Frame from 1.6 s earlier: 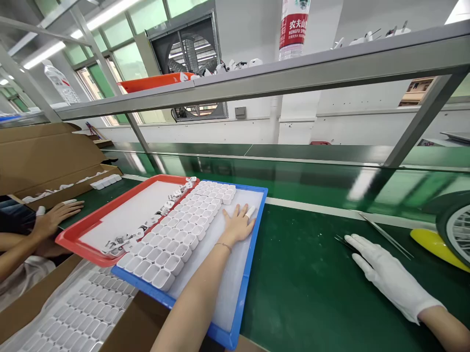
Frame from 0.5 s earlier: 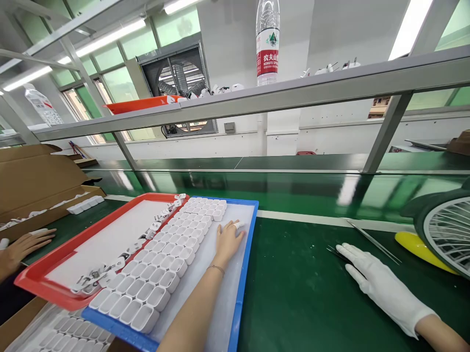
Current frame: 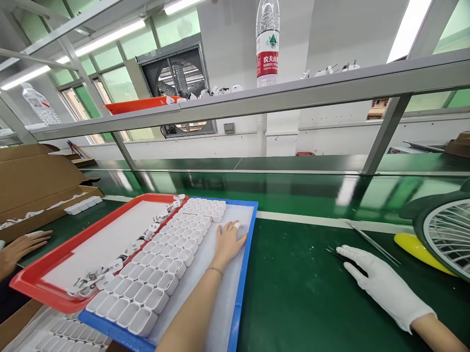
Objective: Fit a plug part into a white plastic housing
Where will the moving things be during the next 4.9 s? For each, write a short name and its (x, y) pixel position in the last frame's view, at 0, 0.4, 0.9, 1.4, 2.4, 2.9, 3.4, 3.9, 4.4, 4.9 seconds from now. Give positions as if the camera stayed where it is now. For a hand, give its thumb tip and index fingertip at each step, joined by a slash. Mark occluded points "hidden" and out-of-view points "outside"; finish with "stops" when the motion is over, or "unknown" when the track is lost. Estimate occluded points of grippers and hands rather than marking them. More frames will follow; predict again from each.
black tweezers: (335, 252) (334, 252) (333, 251) (335, 251) (327, 245) (324, 245) stops
right hand: (344, 264)/(336, 249) (343, 262)/(335, 249) (344, 260)/(334, 248) (344, 259)/(335, 248) (337, 255)/(333, 245) (333, 261)/(333, 250) unknown

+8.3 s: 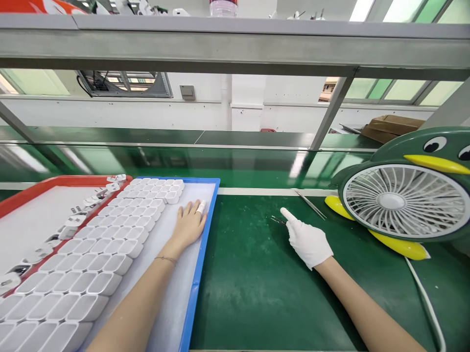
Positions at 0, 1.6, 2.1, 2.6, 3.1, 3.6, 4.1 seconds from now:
black tweezers: (280, 221) hidden (280, 219) (309, 204) (318, 219) stops
plug part with circuit board: hidden (304, 181) (304, 181) (304, 181) (304, 181) (261, 183) (263, 190)
left hand: (205, 214)/(203, 202) (205, 213)/(204, 202) (206, 213)/(204, 202) (206, 214)/(203, 202) (204, 216)/(203, 205) (184, 211)/(182, 202) (166, 217)/(172, 210)

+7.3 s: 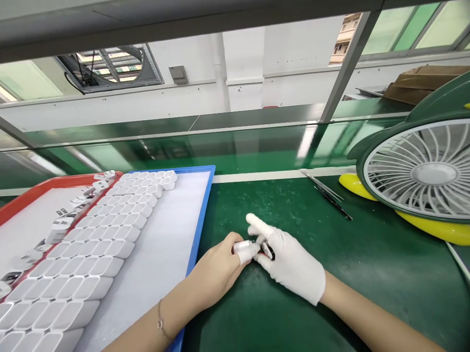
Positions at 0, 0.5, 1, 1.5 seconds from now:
plug part with circuit board: (263, 248) (241, 226) (238, 229) (233, 227)
left hand: (248, 261)/(259, 250) (248, 242)/(242, 243) (246, 236)/(247, 243) (240, 230)/(246, 245)
right hand: (260, 251)/(249, 215) (245, 262)/(248, 237) (242, 260)/(244, 238) (238, 257)/(239, 232)

